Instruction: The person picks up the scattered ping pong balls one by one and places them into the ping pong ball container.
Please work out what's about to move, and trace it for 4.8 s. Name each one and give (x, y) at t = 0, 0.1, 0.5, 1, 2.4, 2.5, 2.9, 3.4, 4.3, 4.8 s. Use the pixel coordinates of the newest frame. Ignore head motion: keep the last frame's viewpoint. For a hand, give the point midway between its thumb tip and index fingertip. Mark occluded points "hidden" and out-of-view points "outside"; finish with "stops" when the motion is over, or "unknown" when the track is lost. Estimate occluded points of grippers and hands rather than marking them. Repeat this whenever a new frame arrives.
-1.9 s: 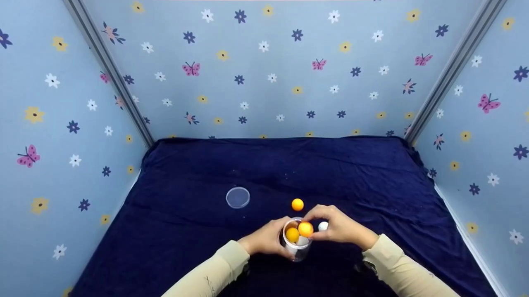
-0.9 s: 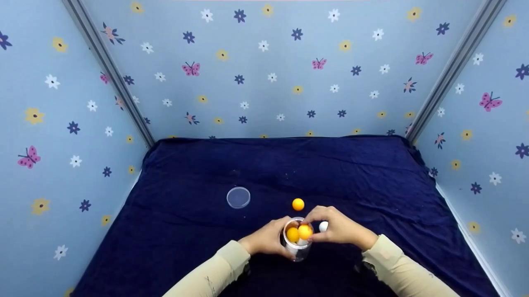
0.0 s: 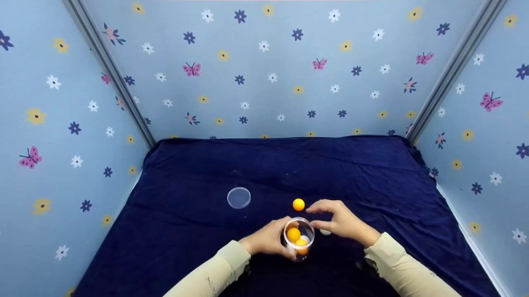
white ping pong ball: (326, 231) (326, 231) (326, 231) (326, 231) (326, 231) (326, 231) (326, 228) (326, 227) (324, 219) (322, 217)
right hand: (302, 215) (304, 213) (307, 212) (313, 212) (318, 220) (318, 221) (318, 222) (317, 223) (317, 216) (314, 214)

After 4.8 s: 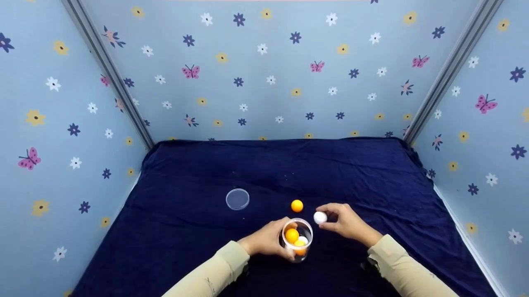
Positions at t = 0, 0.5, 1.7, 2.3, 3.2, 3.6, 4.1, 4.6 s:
white ping pong ball: (320, 218) (317, 216) (311, 218) (307, 225) (305, 234) stops
right hand: (312, 215) (309, 212) (303, 215) (300, 223) (297, 231) stops

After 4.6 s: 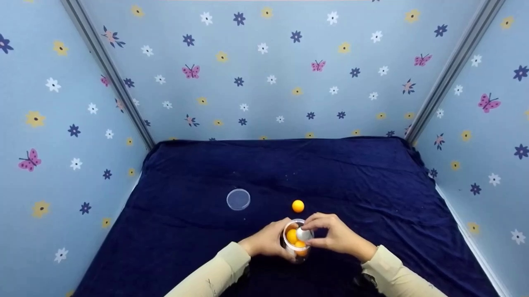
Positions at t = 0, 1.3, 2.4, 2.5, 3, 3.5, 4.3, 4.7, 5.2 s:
right hand: (297, 232) (302, 220) (303, 206) (302, 205) (301, 203) (300, 201) (297, 200) (294, 201) (292, 202)

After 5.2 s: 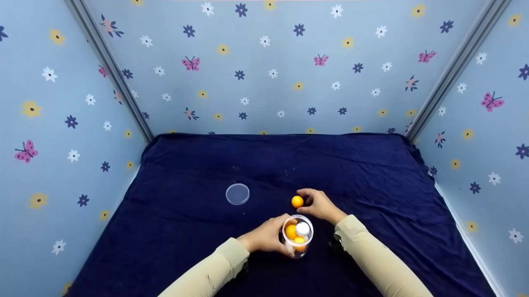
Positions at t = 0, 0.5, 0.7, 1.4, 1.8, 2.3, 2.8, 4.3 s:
orange ping pong ball: (298, 201) (297, 201) (297, 202) (301, 199) (304, 199) (307, 199) (308, 199) (311, 201)
right hand: (291, 198) (290, 198) (290, 198) (294, 196) (297, 195) (300, 195) (302, 195) (304, 197)

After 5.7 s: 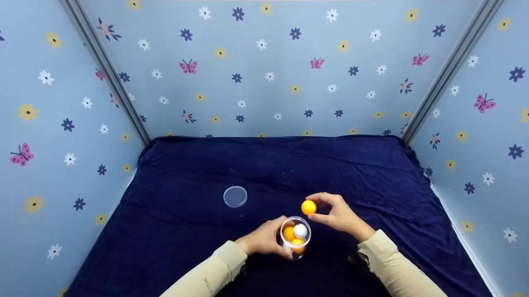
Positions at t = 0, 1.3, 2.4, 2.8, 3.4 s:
orange ping pong ball: (308, 207) (305, 222) (298, 230) (296, 231) (289, 235)
right hand: (301, 205) (299, 219) (294, 226) stops

